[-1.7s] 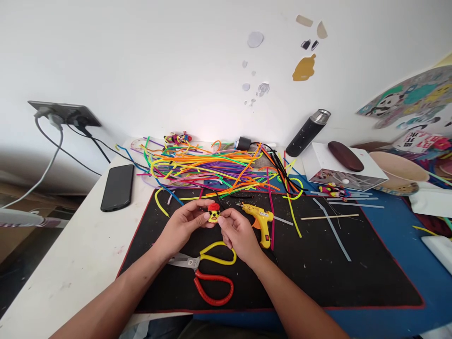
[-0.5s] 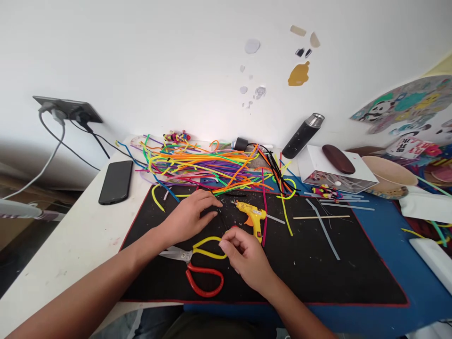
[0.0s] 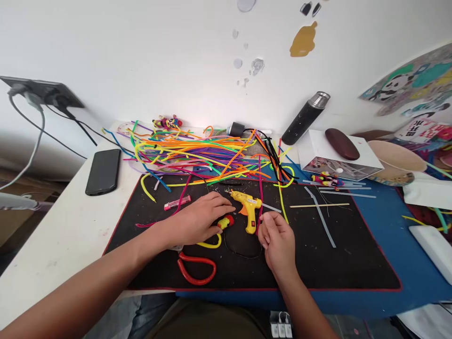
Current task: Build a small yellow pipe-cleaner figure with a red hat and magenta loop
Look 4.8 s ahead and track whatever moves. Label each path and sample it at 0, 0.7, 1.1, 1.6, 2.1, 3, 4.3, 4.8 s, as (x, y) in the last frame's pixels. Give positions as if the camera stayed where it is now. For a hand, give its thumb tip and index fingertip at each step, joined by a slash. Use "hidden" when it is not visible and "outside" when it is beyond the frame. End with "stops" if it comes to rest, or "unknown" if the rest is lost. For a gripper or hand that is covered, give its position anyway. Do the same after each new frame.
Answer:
yellow pipe-cleaner figure with red hat: (225, 222) (212, 203) (212, 200) (206, 201) stops
left hand: (221, 229)/(239, 214) (212, 211)/(216, 199) (214, 208)/(214, 197) (209, 208)/(207, 196) (207, 208)/(205, 196) (209, 205)/(212, 196) (196, 198)/(200, 185) (169, 183)/(173, 180)
right hand: (265, 212)/(263, 223) (258, 214)/(255, 226) (257, 216)/(254, 226) (257, 215)/(253, 225) stops

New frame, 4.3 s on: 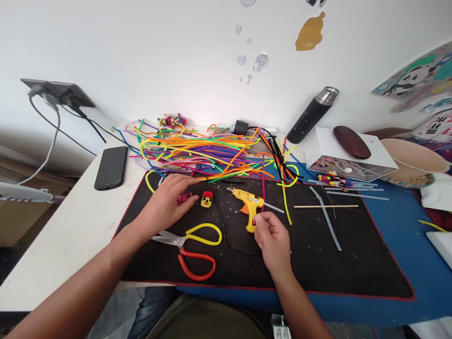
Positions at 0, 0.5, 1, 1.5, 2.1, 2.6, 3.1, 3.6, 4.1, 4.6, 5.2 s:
short black pipe cleaner: (233, 183) (233, 183) (233, 183) (233, 183) (238, 179) (197, 206) (171, 189) (195, 202) (210, 221) (208, 219) (216, 223)
left hand: (198, 195)/(202, 182) (172, 179)/(176, 177) (169, 182)/(174, 180) (170, 184)/(176, 182) (167, 182)/(174, 181) (191, 210)/(192, 210) (170, 185)/(170, 195) (199, 205)/(197, 213) (211, 226)/(210, 235) (186, 194)/(188, 199) (211, 225)/(216, 226)
right hand: (257, 214)/(255, 224) (254, 213)/(254, 224) (243, 199)/(245, 205) (243, 185)/(241, 184) (247, 182)/(246, 184) (197, 219)/(202, 220) (194, 242)/(202, 249) (205, 228)/(210, 236) (210, 222)/(213, 226) (222, 216)/(226, 227) (217, 219)/(222, 231)

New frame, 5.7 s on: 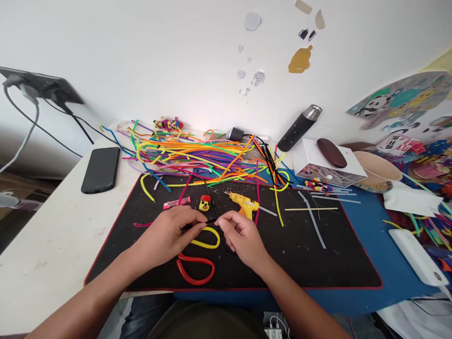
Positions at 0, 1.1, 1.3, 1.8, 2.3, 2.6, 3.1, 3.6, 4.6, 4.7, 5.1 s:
short black pipe cleaner: (210, 222) (190, 210) (182, 201) (166, 192) (167, 195) (165, 193) (165, 196) (179, 222) (188, 215) (194, 222) (201, 232)
pink lighter: (177, 202) (177, 202) (177, 202) (177, 202) (177, 202) (180, 202) (185, 200) (185, 208) (195, 229) (199, 234) (202, 246)
bent magenta pipe cleaner: (181, 198) (181, 198) (181, 198) (181, 198) (181, 198) (181, 198) (169, 215) (177, 214) (188, 208) stops
left hand: (204, 223)/(206, 227) (191, 213)/(190, 217) (182, 204)/(180, 210) (169, 193)/(165, 202) (167, 196)/(166, 204) (162, 196)/(164, 205) (163, 198)/(162, 210) (178, 223)/(178, 234) (187, 216)/(185, 228) (193, 223)/(192, 232) (198, 233)/(198, 243)
right hand: (219, 218)/(217, 227) (208, 232)/(208, 238) (199, 245)/(197, 244) (190, 238)/(188, 235) (184, 202)/(188, 201) (183, 200)/(183, 200) (187, 202)/(195, 208) (190, 212)/(195, 218) (200, 235)/(204, 241) (201, 238)/(204, 244) (201, 246)/(198, 250)

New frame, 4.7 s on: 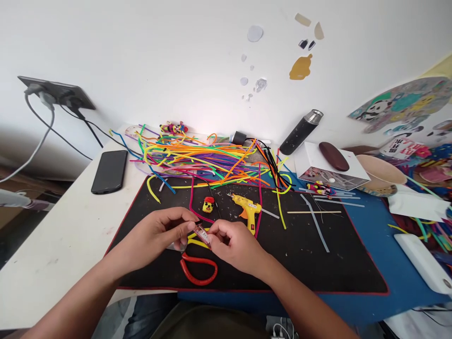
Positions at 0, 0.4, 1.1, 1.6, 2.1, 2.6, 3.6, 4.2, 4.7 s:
short black pipe cleaner: (198, 222) (204, 231) (207, 172) (220, 168) (225, 175) (225, 175) (228, 183) (230, 187) (230, 188)
pink lighter: (203, 234) (205, 246) (227, 200) (232, 188) (232, 188) (229, 188) (230, 192) stops
left hand: (197, 223)/(196, 232) (202, 232)/(202, 243) (211, 174)/(202, 186) (222, 167)/(214, 176) (225, 174)/(219, 182) (225, 174)/(219, 183) (228, 183)/(220, 191) (228, 185)/(222, 194) (228, 187)/(223, 195)
right hand: (204, 238)/(207, 244) (205, 246)/(201, 250) (224, 192)/(223, 202) (228, 184)/(229, 192) (229, 185)/(230, 193) (231, 185)/(228, 197) (227, 188)/(231, 204) (225, 191)/(234, 205) (225, 192)/(232, 205)

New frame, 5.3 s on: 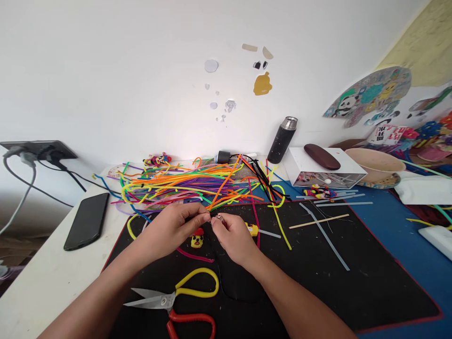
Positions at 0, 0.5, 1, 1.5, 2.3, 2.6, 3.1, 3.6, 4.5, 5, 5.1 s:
short black pipe cleaner: (213, 215) (204, 204) (209, 211) (213, 214) (211, 211) (212, 214) (213, 215) (214, 216) (211, 215) stops
pink lighter: (220, 219) (219, 218) (228, 210) (228, 212) (221, 219) (220, 220) (220, 222) (220, 221) (220, 220) (217, 223) (217, 223)
left hand: (211, 215)/(206, 227) (205, 205)/(203, 207) (210, 207)/(201, 221) (218, 213)/(206, 228) (207, 212)/(202, 221) (208, 214)/(205, 222) (209, 215)/(206, 224) (208, 217)/(207, 223) (213, 216)/(203, 228) stops
right hand: (211, 218)/(222, 233) (209, 217)/(220, 229) (213, 211)/(215, 213) (213, 213)/(218, 216) (211, 216)/(220, 232) (209, 218)/(223, 235) (209, 220)/(220, 234) (209, 221)/(220, 234) (207, 217)/(220, 233) (203, 223)/(217, 236) (203, 222)/(217, 238)

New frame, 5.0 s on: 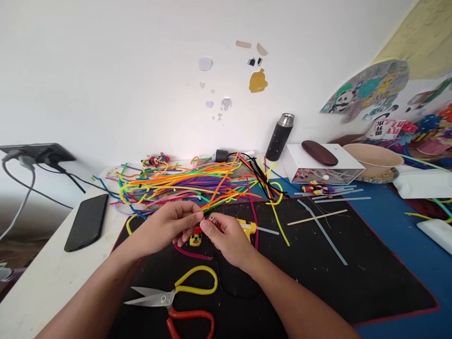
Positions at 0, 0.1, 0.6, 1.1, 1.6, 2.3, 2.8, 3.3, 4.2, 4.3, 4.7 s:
right hand: (199, 221)/(215, 234) (200, 221)/(214, 236) (204, 219)/(218, 235) (206, 222)/(216, 236) (203, 223)/(215, 237) (205, 223)/(215, 237) (203, 224)/(214, 238) (200, 219)/(213, 231) (204, 213)/(214, 232) (206, 213)/(215, 233) (200, 220)/(216, 237)

